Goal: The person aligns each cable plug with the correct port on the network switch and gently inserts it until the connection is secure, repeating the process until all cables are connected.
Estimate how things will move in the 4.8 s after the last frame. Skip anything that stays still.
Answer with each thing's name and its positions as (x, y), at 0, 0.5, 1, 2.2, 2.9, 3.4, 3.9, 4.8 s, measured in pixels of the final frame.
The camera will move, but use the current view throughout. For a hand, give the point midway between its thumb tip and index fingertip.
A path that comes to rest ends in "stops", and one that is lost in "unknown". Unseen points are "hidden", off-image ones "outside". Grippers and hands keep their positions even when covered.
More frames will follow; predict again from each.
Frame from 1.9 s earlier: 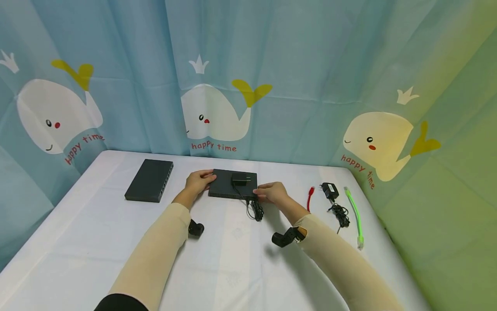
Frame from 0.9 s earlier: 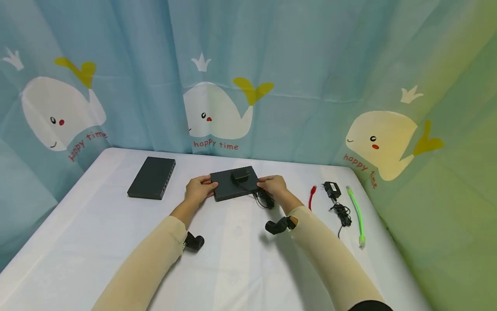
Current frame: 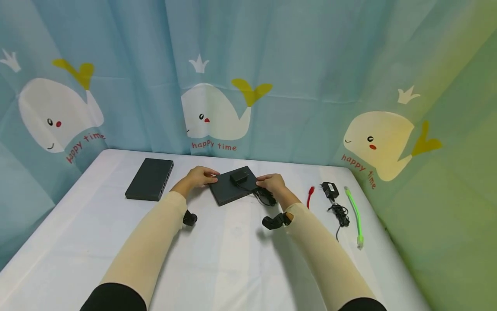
left hand: (227, 177) (227, 178) (229, 178) (226, 182) (225, 189) (227, 191) (227, 191) (231, 167)
right hand: (266, 180) (269, 177) (252, 194) (251, 192) (253, 189) (254, 187) (252, 196) (253, 197)

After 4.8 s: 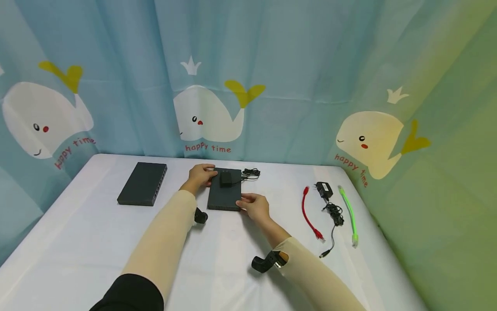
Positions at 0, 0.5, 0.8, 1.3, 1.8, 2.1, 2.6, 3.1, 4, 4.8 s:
left hand: (225, 169) (226, 169) (226, 170) (219, 172) (217, 177) (216, 178) (217, 178) (220, 172) (219, 177) (214, 185)
right hand: (248, 199) (248, 203) (247, 202) (252, 198) (257, 191) (259, 193) (255, 197) (255, 197) (256, 193) (258, 183)

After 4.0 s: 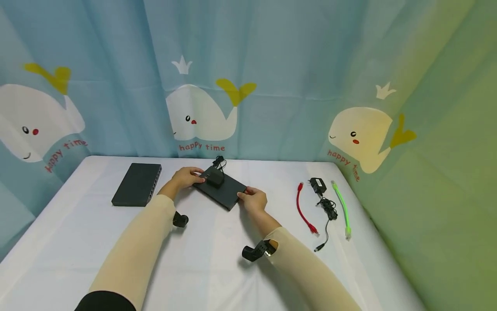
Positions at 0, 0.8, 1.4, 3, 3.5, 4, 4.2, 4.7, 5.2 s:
red ethernet cable: (300, 211) (300, 211) (300, 211) (299, 210) (300, 210) (296, 211) (295, 212) (288, 217) (279, 222)
left hand: (214, 176) (210, 184) stops
right hand: (251, 191) (253, 181) (253, 182) (311, 190) (311, 190) unknown

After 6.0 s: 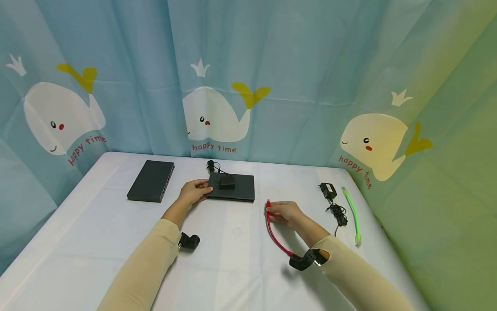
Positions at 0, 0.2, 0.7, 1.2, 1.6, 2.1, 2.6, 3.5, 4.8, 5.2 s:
red ethernet cable: (271, 233) (269, 236) (257, 242) (244, 240) (240, 238) (235, 236) (230, 234) (228, 234) stops
right hand: (277, 208) (274, 210) (261, 214) (248, 213) (243, 213) (237, 211) (232, 209) stops

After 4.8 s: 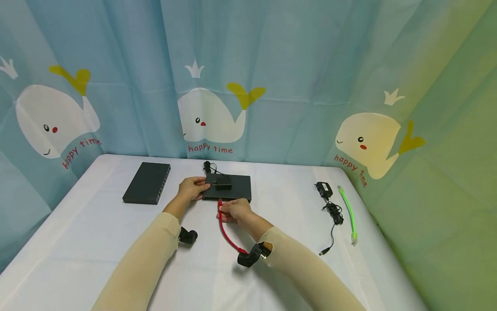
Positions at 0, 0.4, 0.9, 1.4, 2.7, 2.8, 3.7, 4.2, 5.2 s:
right hand: (228, 208) (228, 207) (227, 208) (227, 208) (228, 210) (228, 212) (258, 188) (258, 186) (255, 188)

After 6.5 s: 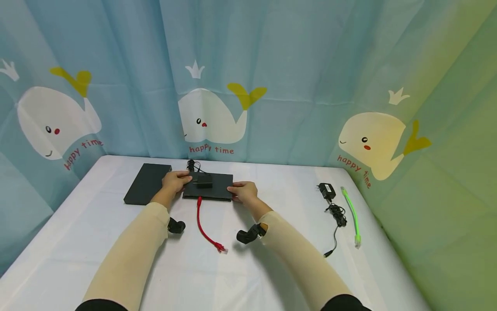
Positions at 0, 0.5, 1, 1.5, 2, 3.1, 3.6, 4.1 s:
black network switch with power adapter: (208, 187) (205, 186) (205, 185) (206, 186) (205, 186) (205, 186) (197, 184) (192, 183)
black network switch: (148, 184) (148, 184) (148, 184) (148, 185) (140, 202) (126, 246) stops
left hand: (199, 174) (195, 173) (150, 164) (146, 178) (138, 194) (122, 237) stops
right hand: (239, 186) (236, 186) (236, 186) (235, 186) (236, 185) (235, 185) (227, 184) (222, 183)

